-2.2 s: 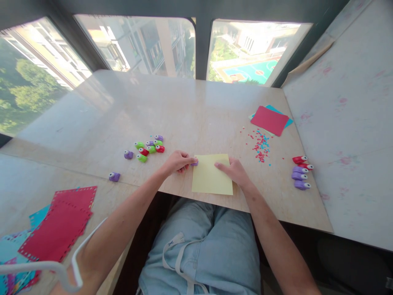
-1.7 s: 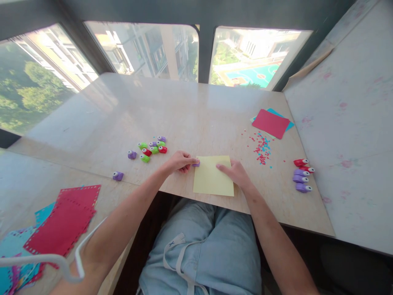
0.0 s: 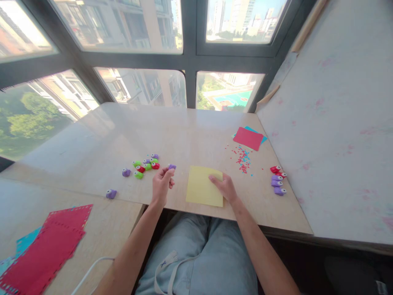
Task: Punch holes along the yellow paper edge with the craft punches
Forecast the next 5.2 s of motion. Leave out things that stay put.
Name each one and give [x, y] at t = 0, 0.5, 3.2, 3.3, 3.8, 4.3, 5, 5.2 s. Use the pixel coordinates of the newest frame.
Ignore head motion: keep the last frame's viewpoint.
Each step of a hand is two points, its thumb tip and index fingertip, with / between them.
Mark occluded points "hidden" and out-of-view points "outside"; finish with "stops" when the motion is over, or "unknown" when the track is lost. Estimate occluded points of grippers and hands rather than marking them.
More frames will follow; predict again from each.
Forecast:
purple craft punch: [172, 167] [281, 195] stops
left hand: [175, 170]/[172, 172] [277, 201]/[276, 198] unknown

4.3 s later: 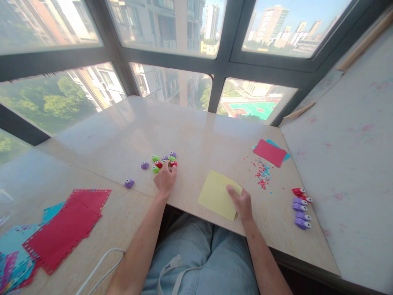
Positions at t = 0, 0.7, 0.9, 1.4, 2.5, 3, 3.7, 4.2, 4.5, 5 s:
yellow paper sheet: [219, 195] [220, 195] [219, 195] [219, 195] [219, 195] [219, 194] [219, 178] [218, 188] [219, 191] [217, 191]
green craft punch: [166, 165] [165, 165] [165, 163] [167, 164] [174, 173] [183, 173] [187, 176] [194, 178] [196, 177] [197, 179]
left hand: [173, 166]/[168, 161] [169, 169]/[169, 166] [166, 168]/[163, 162] [169, 166]/[165, 162] [176, 176]/[171, 174] [184, 178]/[183, 169] [189, 178]/[185, 175] [196, 179]/[191, 177] [199, 179]/[195, 176] [197, 182]/[198, 176]
right hand: [228, 186]/[228, 187] [227, 187]/[227, 188] [227, 187]/[227, 188] [228, 187]/[226, 187] [228, 187]/[226, 187] [228, 186]/[227, 186] [226, 176]/[226, 175] [225, 181]/[223, 180] [224, 183]/[222, 183] [222, 183]/[219, 184]

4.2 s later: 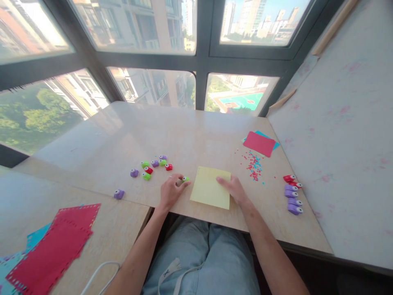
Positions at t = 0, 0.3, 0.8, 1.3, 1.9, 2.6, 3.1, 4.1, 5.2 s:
right hand: [216, 179]/[216, 178] [215, 181]/[214, 181] [213, 181]/[212, 182] [212, 181]/[211, 181] [213, 181]/[212, 181] [213, 181]/[212, 181] [213, 181]/[212, 182] [209, 180]/[210, 182] [210, 180]/[211, 185]

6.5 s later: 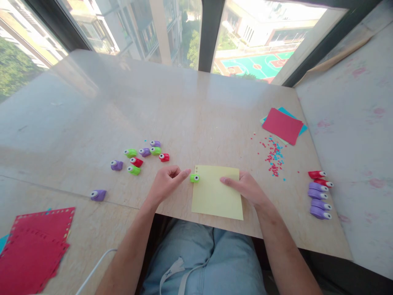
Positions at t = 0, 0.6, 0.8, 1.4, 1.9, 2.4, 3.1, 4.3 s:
green craft punch: [195, 178] [194, 179] [194, 179] [195, 180] [195, 180] [195, 180] [195, 181] [188, 173]
left hand: [189, 171]/[178, 183] [199, 174]/[183, 182] [199, 175]/[183, 181] [199, 175]/[186, 184] [200, 176]/[187, 184] [200, 176]/[188, 184] [201, 177]/[189, 186] [190, 179]/[186, 171]

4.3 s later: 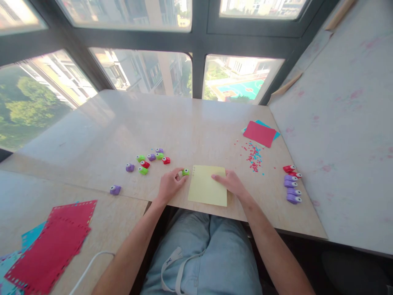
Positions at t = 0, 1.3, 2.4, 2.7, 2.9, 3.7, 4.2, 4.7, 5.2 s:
green craft punch: [185, 172] [288, 214] [278, 191] [281, 172] stops
left hand: [186, 176]/[184, 170] [287, 219]/[282, 216] [275, 195]/[274, 191] [278, 176]/[277, 168] [278, 177]/[280, 167] [189, 180]/[189, 176] [186, 177]/[187, 175] [191, 174]/[188, 156] [188, 166]/[191, 156]
right hand: [212, 176]/[212, 177] [217, 178]/[217, 180] [216, 177]/[217, 182] [216, 177]/[216, 181] [215, 178]/[214, 181] [222, 175]/[220, 177] [221, 176]/[220, 177] stops

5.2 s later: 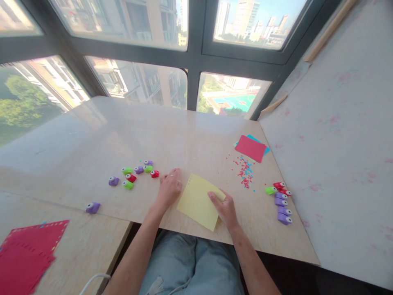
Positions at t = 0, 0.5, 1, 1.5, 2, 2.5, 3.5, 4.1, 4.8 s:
red craft punch: [155, 174] [155, 174] [155, 174] [156, 174] [163, 180] [171, 183] [182, 184] stops
left hand: [178, 181]/[181, 170] [201, 165]/[206, 154] [158, 171]/[158, 168] [160, 175]/[154, 170] [165, 182]/[167, 174] [172, 186]/[174, 177] [180, 187]/[184, 184] [181, 187]/[188, 180] [181, 188]/[187, 183]

